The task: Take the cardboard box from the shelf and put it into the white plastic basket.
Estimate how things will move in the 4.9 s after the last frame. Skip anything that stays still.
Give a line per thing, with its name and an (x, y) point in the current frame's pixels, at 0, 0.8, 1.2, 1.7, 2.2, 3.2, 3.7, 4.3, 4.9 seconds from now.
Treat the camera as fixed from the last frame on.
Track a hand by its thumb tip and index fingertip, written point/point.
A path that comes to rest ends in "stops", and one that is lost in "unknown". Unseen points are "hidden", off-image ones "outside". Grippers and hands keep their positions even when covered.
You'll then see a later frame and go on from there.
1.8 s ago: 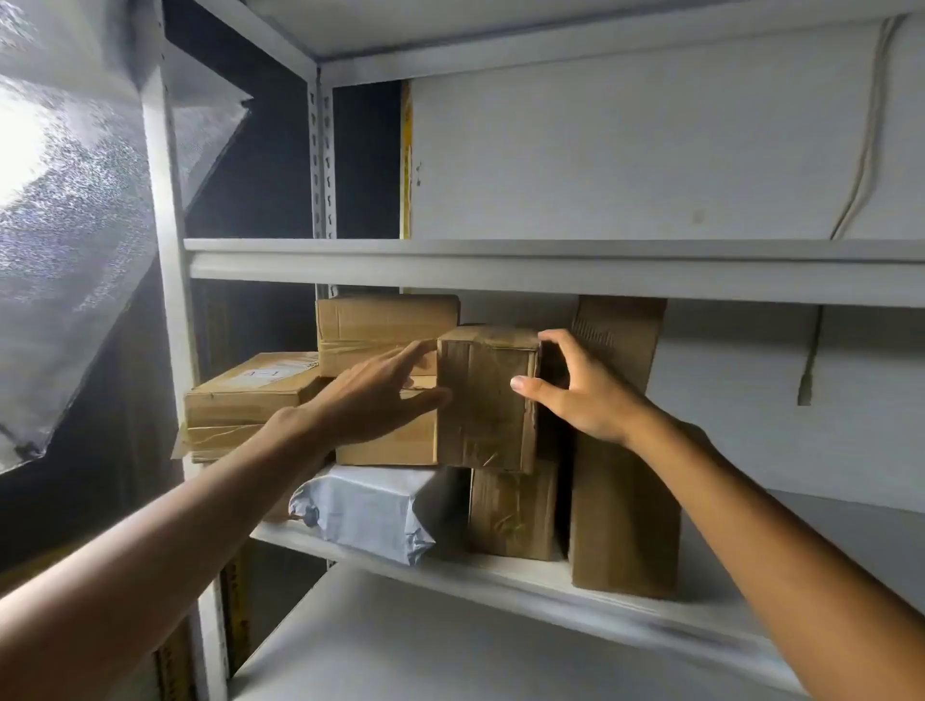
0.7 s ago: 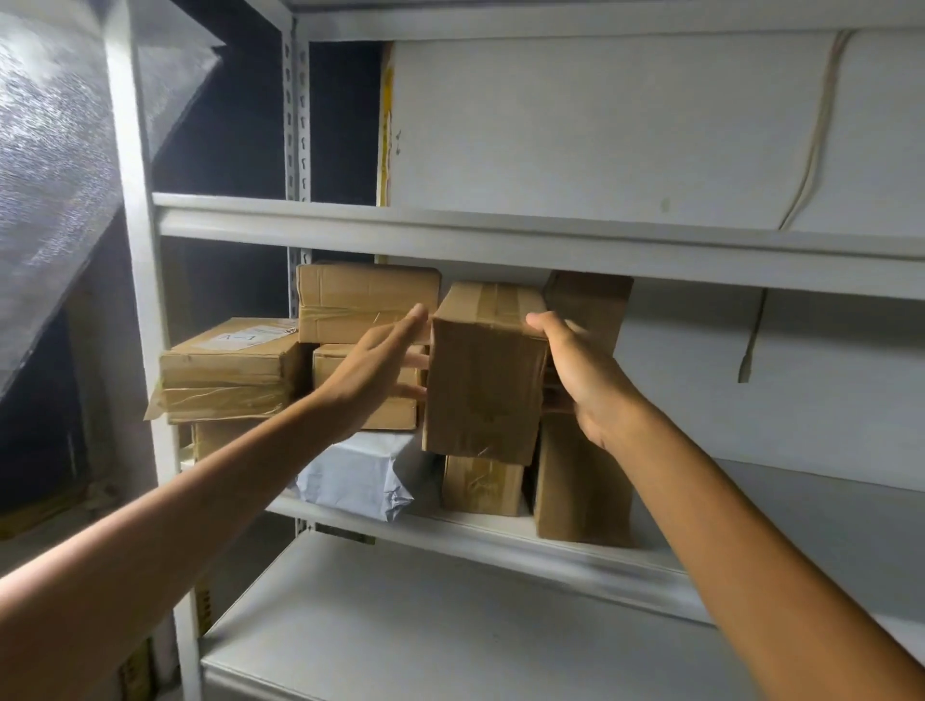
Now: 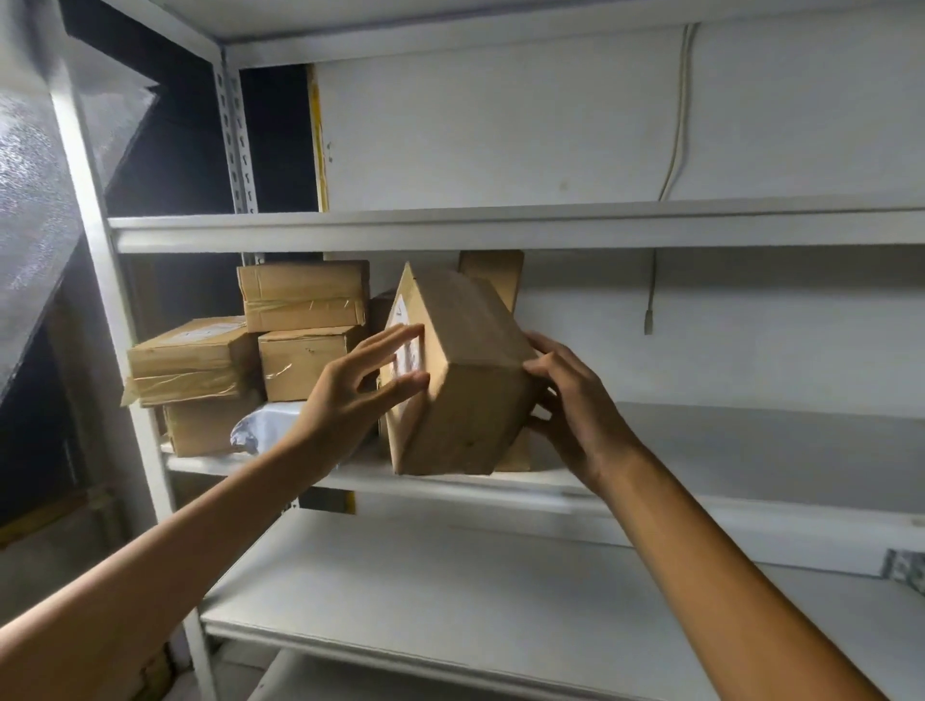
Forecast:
cardboard box with A-1 shipping label: (457, 373) (599, 398) (671, 425) outside outside outside outside outside outside
left hand: (435, 374)/(430, 313) (563, 414)/(539, 356) (648, 446)/(612, 385) (914, 595)/(912, 550) outside outside outside outside (825, 546)/(848, 494)
right hand: (522, 359)/(509, 334) (697, 442)/(678, 392) (723, 471)/(749, 417) outside unknown

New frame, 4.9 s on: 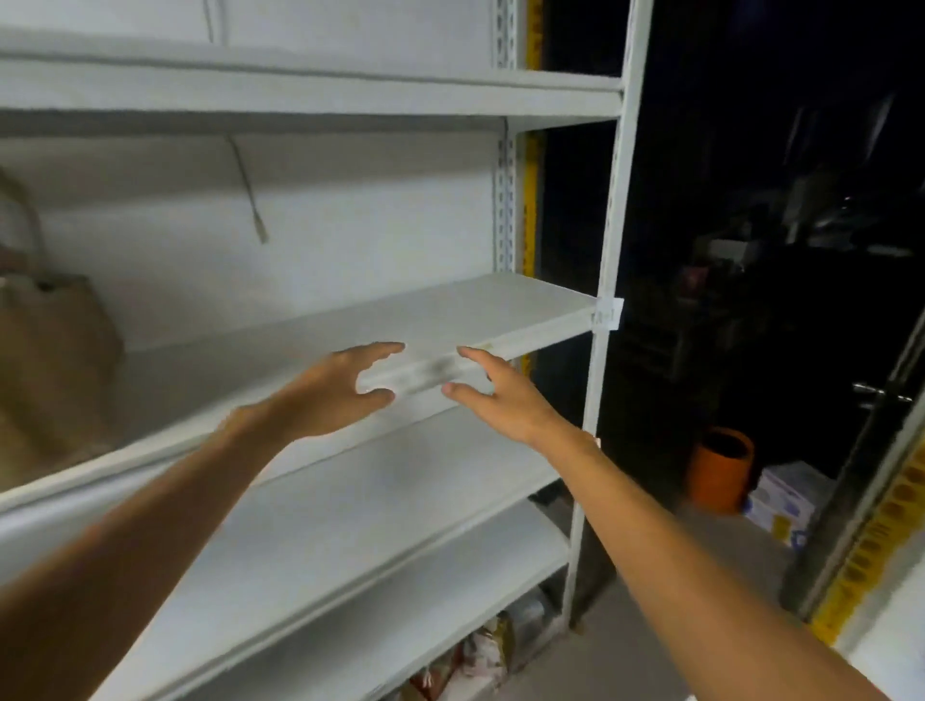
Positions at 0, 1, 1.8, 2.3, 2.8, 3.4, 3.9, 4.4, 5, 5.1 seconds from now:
tall plain cardboard box: (51, 379) (51, 379) (53, 387) (113, 380) (299, 356) (667, 505) outside outside outside outside
left hand: (390, 396)/(402, 345) outside outside outside (247, 344)/(212, 261) (675, 497)/(649, 417) outside/(908, 697) outside outside outside
right hand: (445, 383)/(458, 347) outside outside (45, 336)/(67, 313) (291, 317)/(295, 295) (723, 485)/(731, 458) outside outside outside outside

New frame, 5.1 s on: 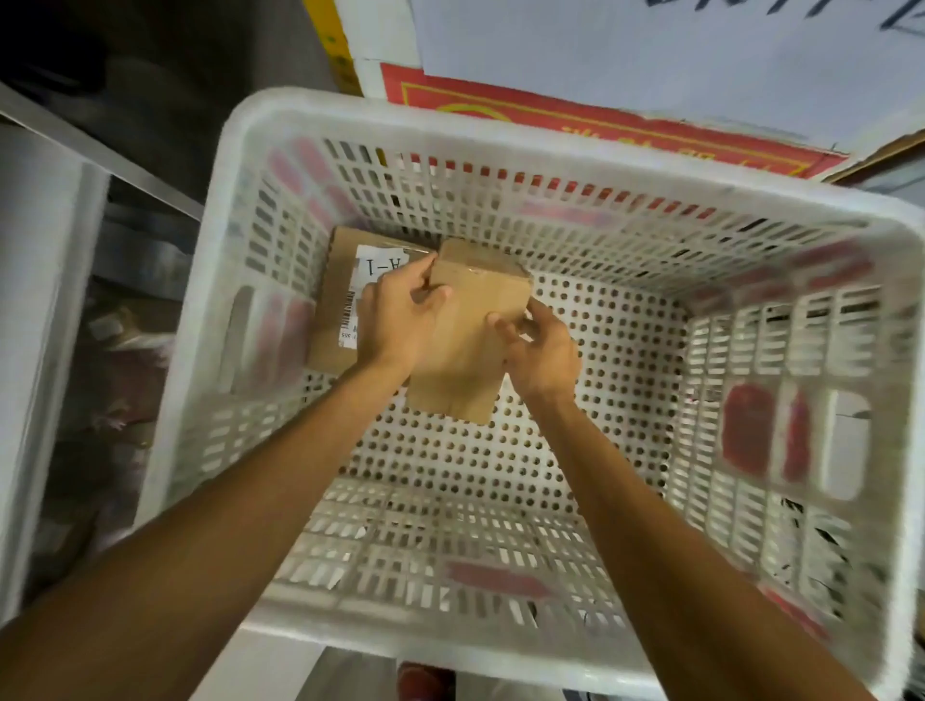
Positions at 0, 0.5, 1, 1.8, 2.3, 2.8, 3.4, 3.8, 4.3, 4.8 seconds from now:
tall plain cardboard box: (467, 332) (468, 298) (463, 306) stops
left hand: (448, 293)/(441, 251) (429, 373)/(482, 322) (370, 376)/(395, 303) unknown
right hand: (488, 312)/(508, 299) (484, 350)/(513, 293) (455, 395)/(488, 321) unknown

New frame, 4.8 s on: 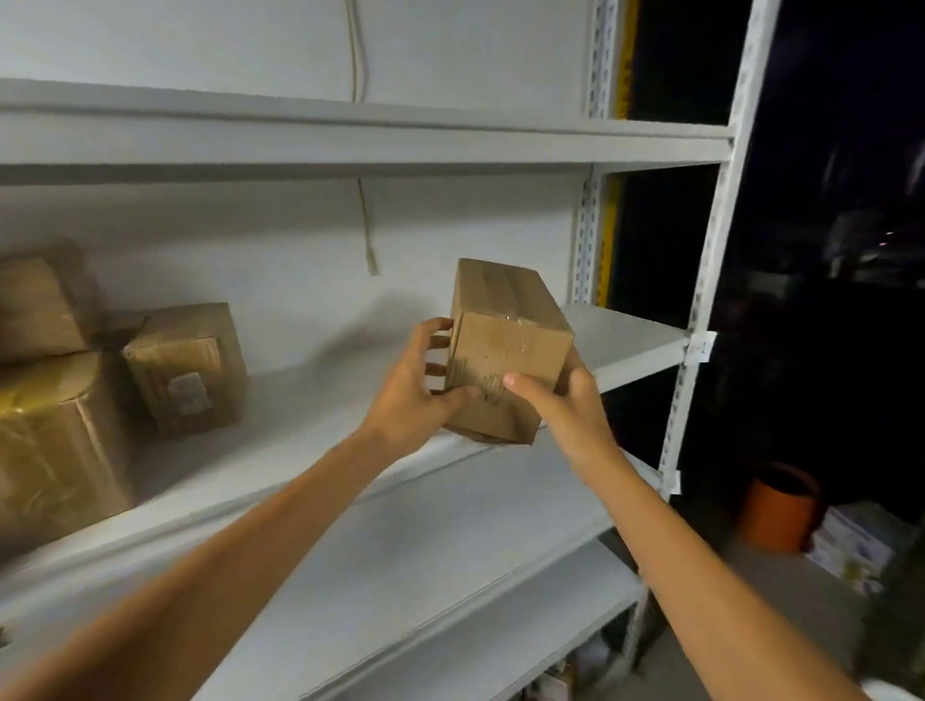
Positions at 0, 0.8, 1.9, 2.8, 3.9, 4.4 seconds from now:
cardboard box with torn patch: (506, 351) outside outside outside outside outside
left hand: (478, 388)/(456, 323) outside outside outside outside outside
right hand: (503, 377)/(523, 340) outside outside outside outside outside

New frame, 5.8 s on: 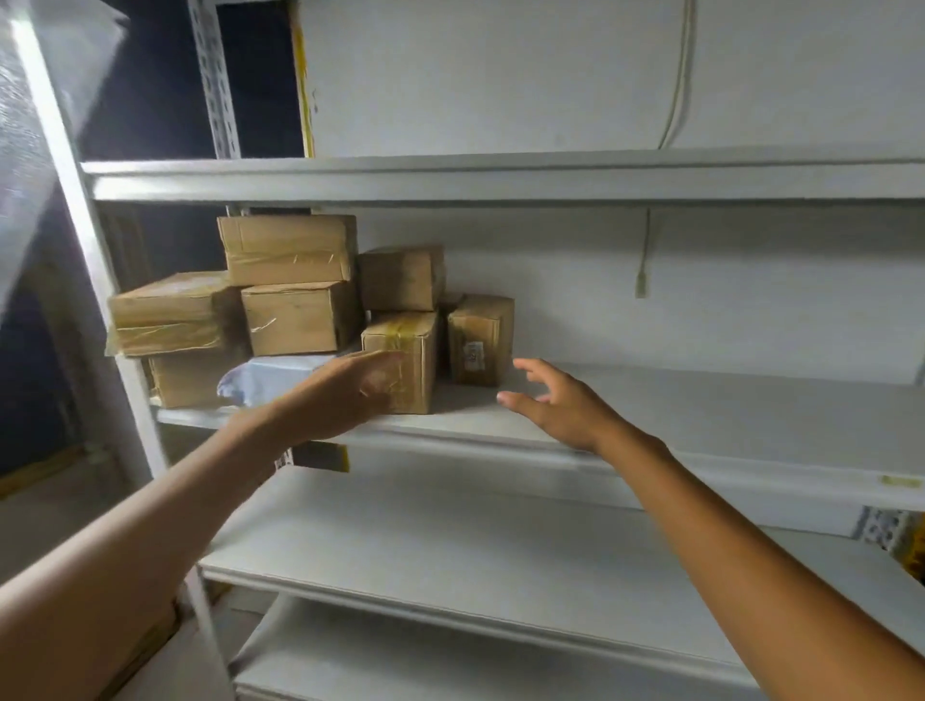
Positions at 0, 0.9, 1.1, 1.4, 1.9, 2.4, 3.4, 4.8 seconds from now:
cardboard box with yellow tape stripe: (402, 361) (402, 361) (396, 359) (397, 363) (419, 384) (470, 402) outside hidden
left hand: (396, 393)/(410, 351) (381, 356)/(386, 320) (387, 355)/(390, 319) (390, 350)/(389, 325) (400, 349)/(378, 334) (454, 397)/(437, 373) outside unknown
right hand: (498, 392)/(510, 357) (415, 325)/(426, 318) (414, 330)/(413, 332) (421, 334)/(411, 352) (440, 344)/(440, 349) (481, 384)/(495, 373) outside unknown

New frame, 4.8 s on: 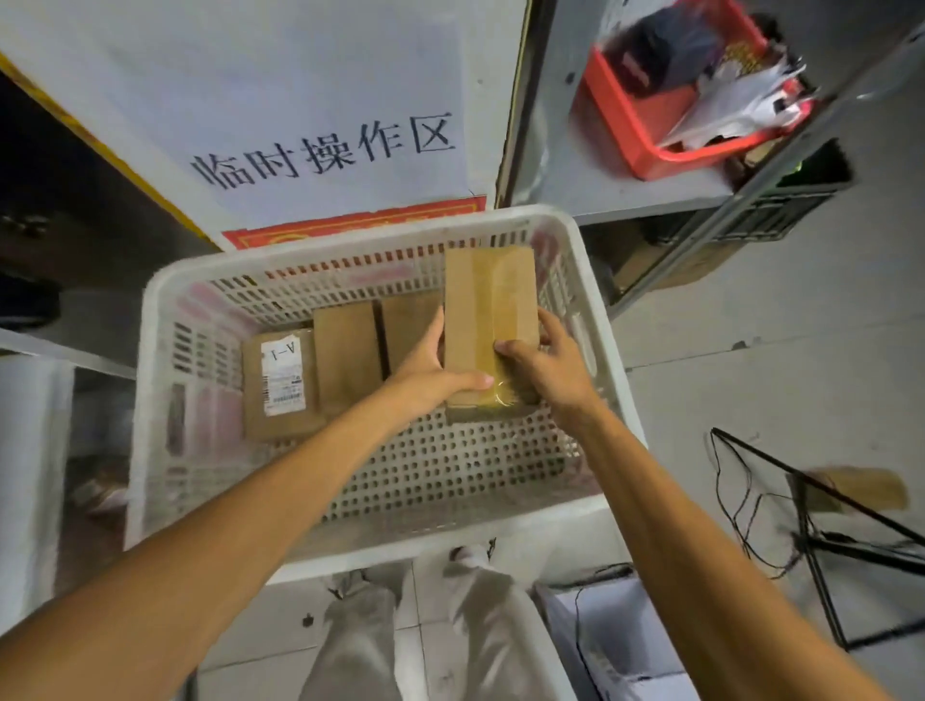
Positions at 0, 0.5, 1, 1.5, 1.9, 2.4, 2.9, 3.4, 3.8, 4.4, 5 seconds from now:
cardboard box with yellow tape stripe: (491, 332) (492, 317) (467, 333) (467, 339) (467, 339) hidden hidden hidden hidden hidden hidden
left hand: (507, 386)/(447, 301) (501, 362)/(468, 304) (464, 386)/(455, 338) (415, 410)/(427, 385) (247, 455)/(261, 407) unknown
right hand: (498, 348)/(519, 315) (493, 326)/(508, 308) (477, 348)/(490, 323) (473, 391)/(480, 378) (299, 423)/(324, 359) unknown

